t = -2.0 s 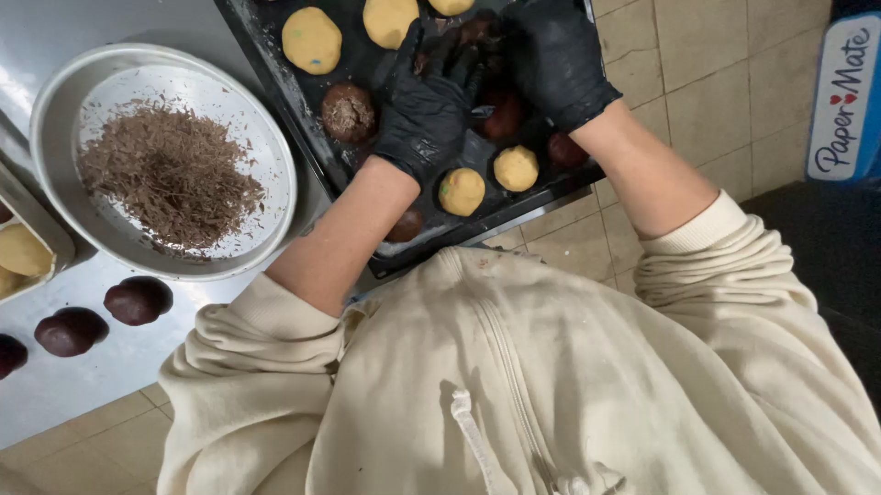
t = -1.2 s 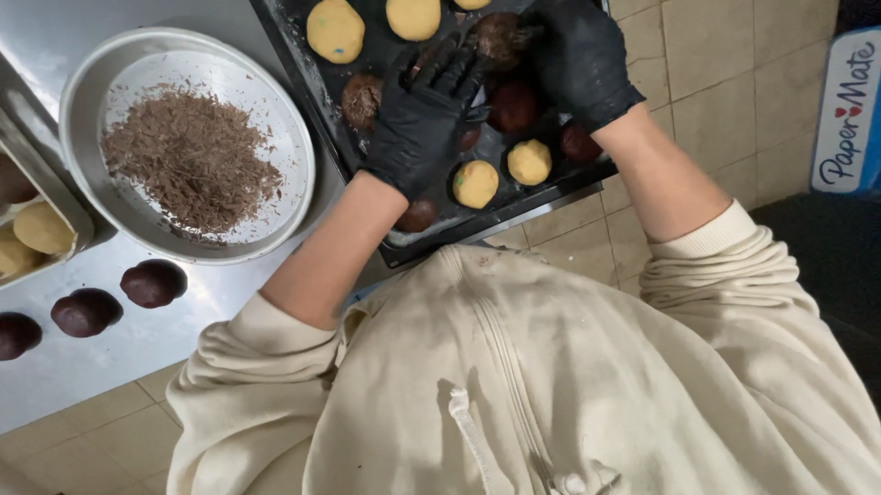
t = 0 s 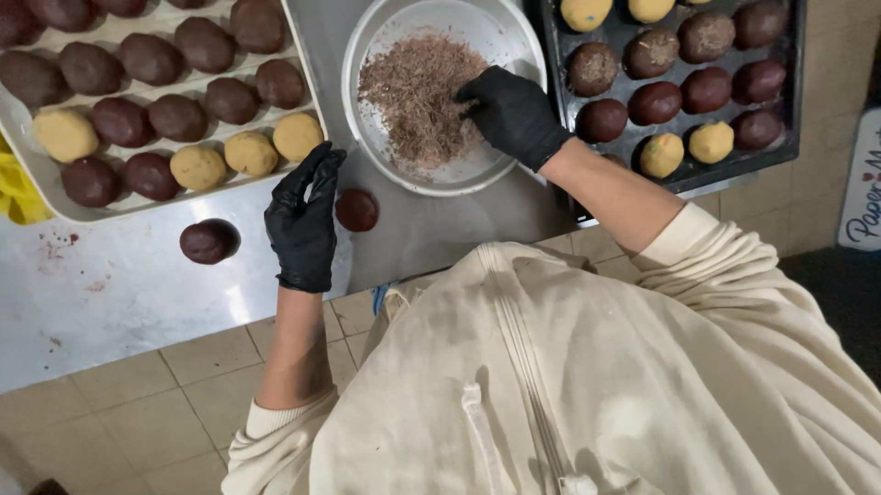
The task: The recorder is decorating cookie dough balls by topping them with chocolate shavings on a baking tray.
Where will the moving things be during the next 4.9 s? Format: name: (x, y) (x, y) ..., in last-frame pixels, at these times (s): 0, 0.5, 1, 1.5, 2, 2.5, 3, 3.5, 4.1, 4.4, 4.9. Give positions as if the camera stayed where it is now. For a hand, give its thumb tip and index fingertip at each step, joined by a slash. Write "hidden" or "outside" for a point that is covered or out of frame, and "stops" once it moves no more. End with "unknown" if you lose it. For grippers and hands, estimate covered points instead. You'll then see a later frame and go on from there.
pinch of chocolate shavings: hidden (476, 105) (800, 25) (875, 38) (855, 26) (758, 41) (720, 52) (745, 52) (759, 45) (755, 46) (741, 40)
left hand: (328, 172)/(322, 145) (354, 183)/(350, 147) (651, 124)/(666, 81) (660, 123)/(686, 71) (661, 121)/(686, 76) (696, 130)/(701, 61) (692, 127)/(692, 68) (682, 114)/(699, 66) (669, 109)/(692, 71) (675, 113)/(690, 68) (662, 96)/(681, 60)
right hand: (471, 111)/(461, 99) (468, 121)/(467, 102) (770, 42)/(762, 19) (834, 47)/(828, 36) (817, 38)/(810, 28) (727, 51)/(731, 43) (699, 68)/(710, 50) (713, 74)/(719, 44) (725, 72)/(745, 41) (722, 75)/(738, 50) (718, 69)/(720, 56)

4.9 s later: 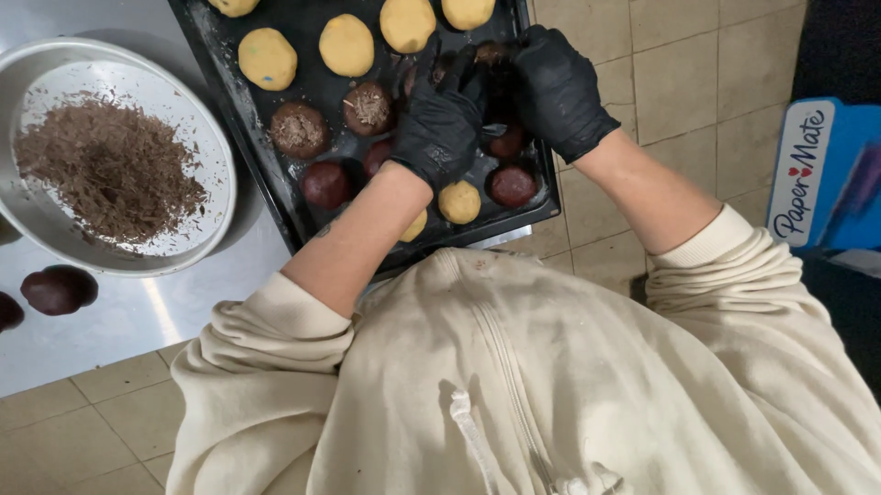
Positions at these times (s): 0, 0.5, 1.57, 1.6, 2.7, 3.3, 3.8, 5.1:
pinch of chocolate shavings: (493, 55) (488, 59) (476, 67) stops
left hand: (471, 107)/(485, 66) (471, 111)/(485, 74) (129, 234)/(131, 182) (107, 249)/(103, 198) (319, 281)/(319, 225) (359, 264)/(363, 189) (331, 272)/(317, 206) (148, 292)/(148, 277)
right hand: (505, 81)/(504, 66) (504, 84)/(512, 77) (513, 77)/(506, 58) (517, 81)/(506, 57) (386, 182)/(380, 178) (467, 206)/(466, 192) (452, 206)/(443, 193) (249, 164)/(225, 141)

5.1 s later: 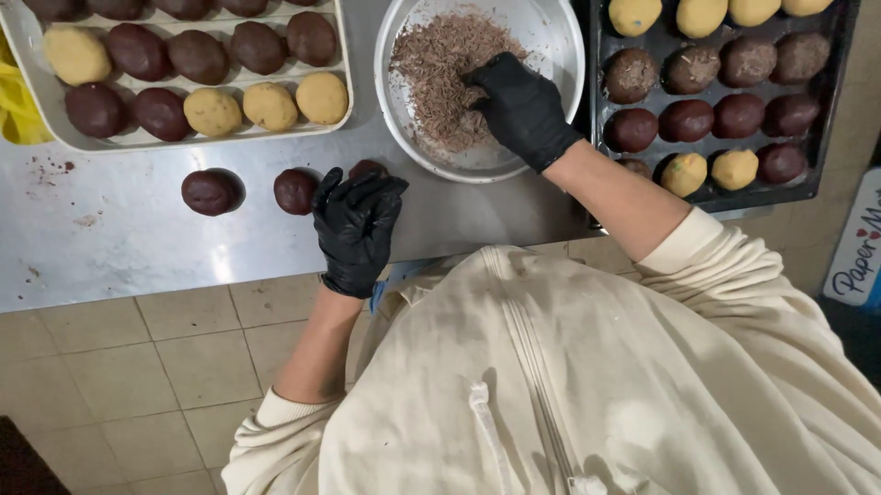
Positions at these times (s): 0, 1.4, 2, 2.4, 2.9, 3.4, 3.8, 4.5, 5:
pinch of chocolate shavings: hidden (591, 190) (595, 191) (593, 190) (601, 189) (594, 190) (591, 190) (586, 188) (598, 161)
left hand: (395, 199)/(401, 185) (568, 211)/(584, 183) (567, 216)/(586, 191) (571, 214)/(583, 188) (574, 215)/(596, 190) (575, 209)/(592, 181) (572, 205)/(585, 169) (565, 215)/(581, 183) (516, 217)/(534, 197)
right hand: (475, 110)/(469, 82) (591, 198)/(590, 184) (606, 204)/(595, 181) (619, 206)/(595, 183) (617, 196)/(613, 179) (603, 196)/(603, 186) (595, 193)/(596, 186) (595, 199)/(598, 193) (612, 192)/(608, 180)

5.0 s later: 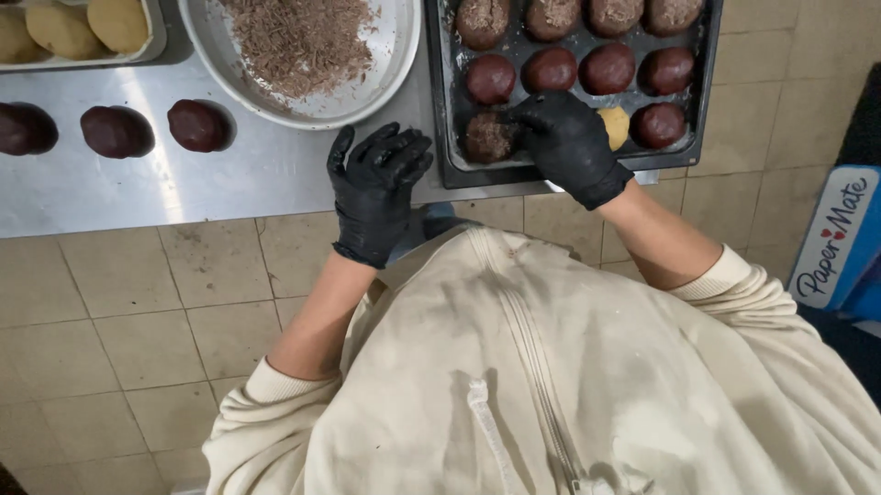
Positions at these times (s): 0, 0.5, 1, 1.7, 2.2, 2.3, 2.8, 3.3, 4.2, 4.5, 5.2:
left hand: (414, 166)/(428, 141) (398, 191)/(405, 173) (206, 105)/(194, 84) outside outside outside outside outside (8, 8)/outside outside outside
right hand: (520, 136)/(514, 122) (527, 144)/(518, 125) (306, 20)/outside outside outside outside outside outside outside outside outside

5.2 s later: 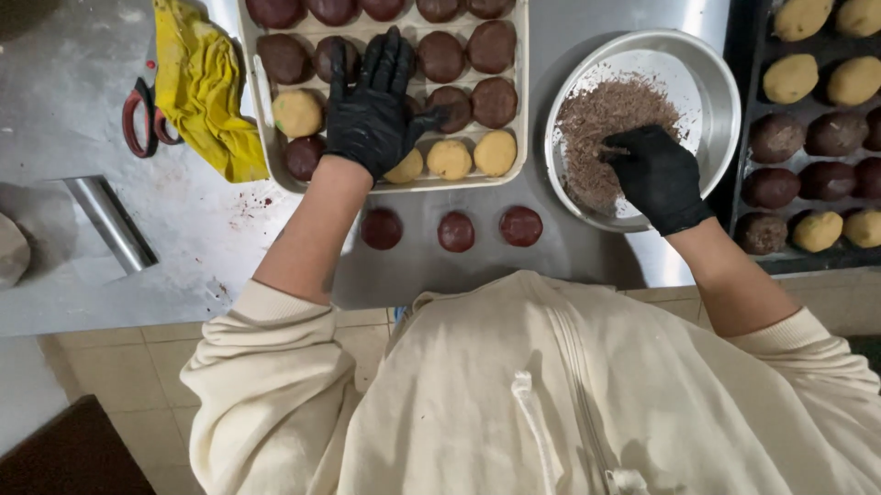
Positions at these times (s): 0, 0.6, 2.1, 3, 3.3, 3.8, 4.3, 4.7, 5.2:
pinch of chocolate shavings: hidden hidden hidden hidden hidden hidden (635, 146) (653, 110) outside
left hand: (436, 122)/(406, 50) (472, 117)/(446, 34) (542, 61)/outside (529, 63)/outside (492, 61)/outside (499, 52)/outside (482, 54)/outside (448, 28)/outside (469, 9)/outside
right hand: (604, 157)/(607, 147) (605, 152)/(608, 141) (614, 155)/(613, 145) (619, 160)/(614, 147) (614, 152)/(612, 143) (619, 155)/(615, 147) (629, 149)/(630, 139) (660, 120)/(653, 106) outside

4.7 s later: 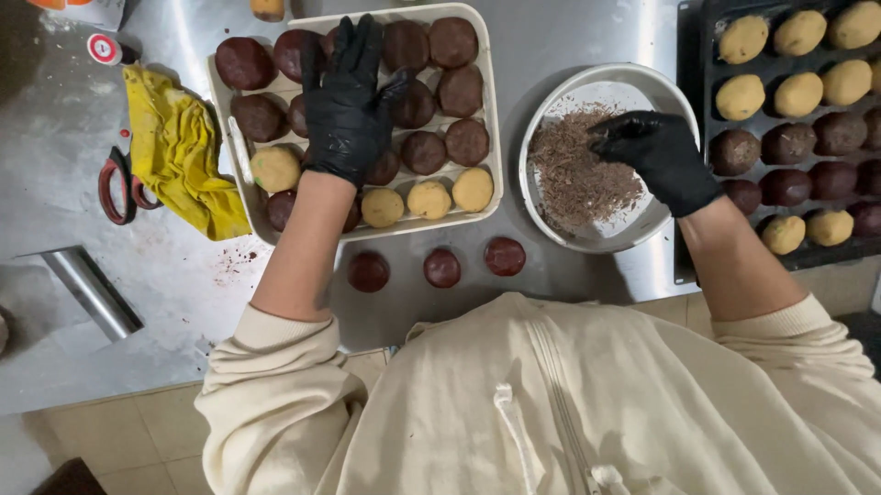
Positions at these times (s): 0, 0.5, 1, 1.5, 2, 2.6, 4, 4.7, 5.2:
pinch of chocolate shavings: (597, 139) (452, 41) (447, 33) (452, 29) (454, 39) (457, 51) stops
pinch of chocolate shavings: hidden hidden hidden hidden hidden hidden (594, 149) (467, 100) (472, 102)
left hand: (406, 81)/(375, 22) (425, 63)/(428, 22) (436, 71)/(429, 22) (440, 34)/(434, 25) (435, 23)/(432, 18) (427, 31)/(433, 13) (407, 120)/(404, 108) (447, 106)/(440, 105) (436, 103)/(432, 86)
right hand: (608, 147)/(600, 134) (452, 46)/(460, 28) (463, 45)/(449, 22) (473, 36)/(461, 25) (467, 38)/(458, 19) (497, 29)/(500, 18) (598, 159)/(593, 150) (474, 108)/(478, 90) (483, 108)/(468, 91)

